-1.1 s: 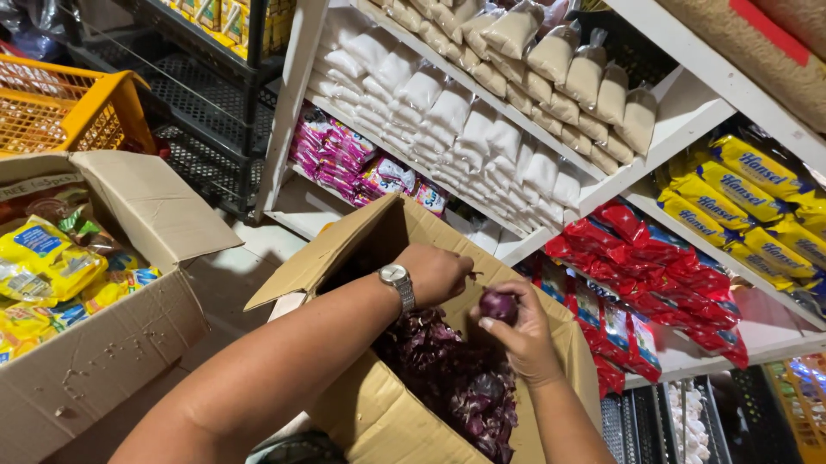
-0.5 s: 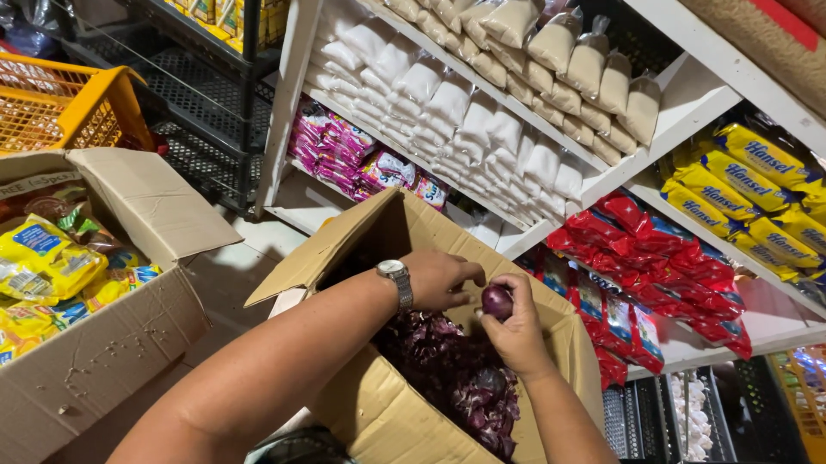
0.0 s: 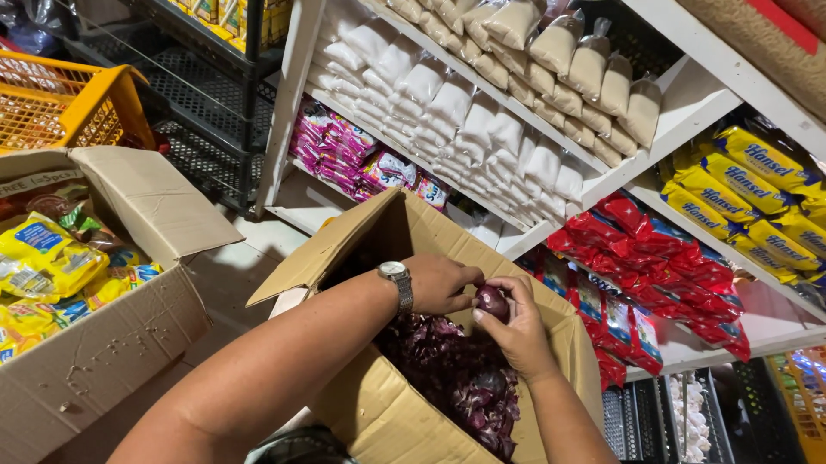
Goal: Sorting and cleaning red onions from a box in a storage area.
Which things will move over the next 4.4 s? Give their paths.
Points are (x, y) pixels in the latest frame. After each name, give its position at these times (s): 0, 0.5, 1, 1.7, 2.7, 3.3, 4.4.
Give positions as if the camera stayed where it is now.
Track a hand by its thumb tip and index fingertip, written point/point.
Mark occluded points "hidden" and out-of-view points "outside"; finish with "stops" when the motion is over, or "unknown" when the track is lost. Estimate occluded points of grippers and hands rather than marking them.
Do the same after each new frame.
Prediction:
red onion: (490, 302) (492, 304) (488, 308) (486, 307) (498, 315) (483, 307) (504, 315)
right hand: (474, 315)/(486, 286) (476, 313)/(492, 287) (474, 315)/(476, 292) (469, 316)/(472, 292) (503, 292)/(500, 296) (495, 291)/(485, 273) (508, 305)/(502, 307)

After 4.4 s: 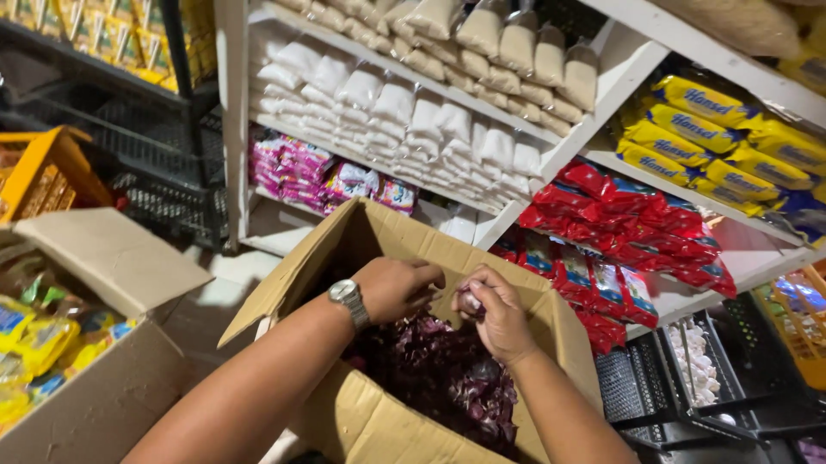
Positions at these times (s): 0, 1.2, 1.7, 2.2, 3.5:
red onion: (471, 300) (451, 311) (450, 308) (455, 297) (425, 292)
left hand: (432, 300)/(436, 285) (440, 303)/(448, 293) (419, 304)/(435, 280) (430, 318)/(451, 277) (433, 299)/(448, 255)
right hand: (473, 290)/(468, 293) (440, 328)/(446, 260) (428, 324)/(441, 268) (475, 275)/(454, 276) (429, 309)/(443, 271)

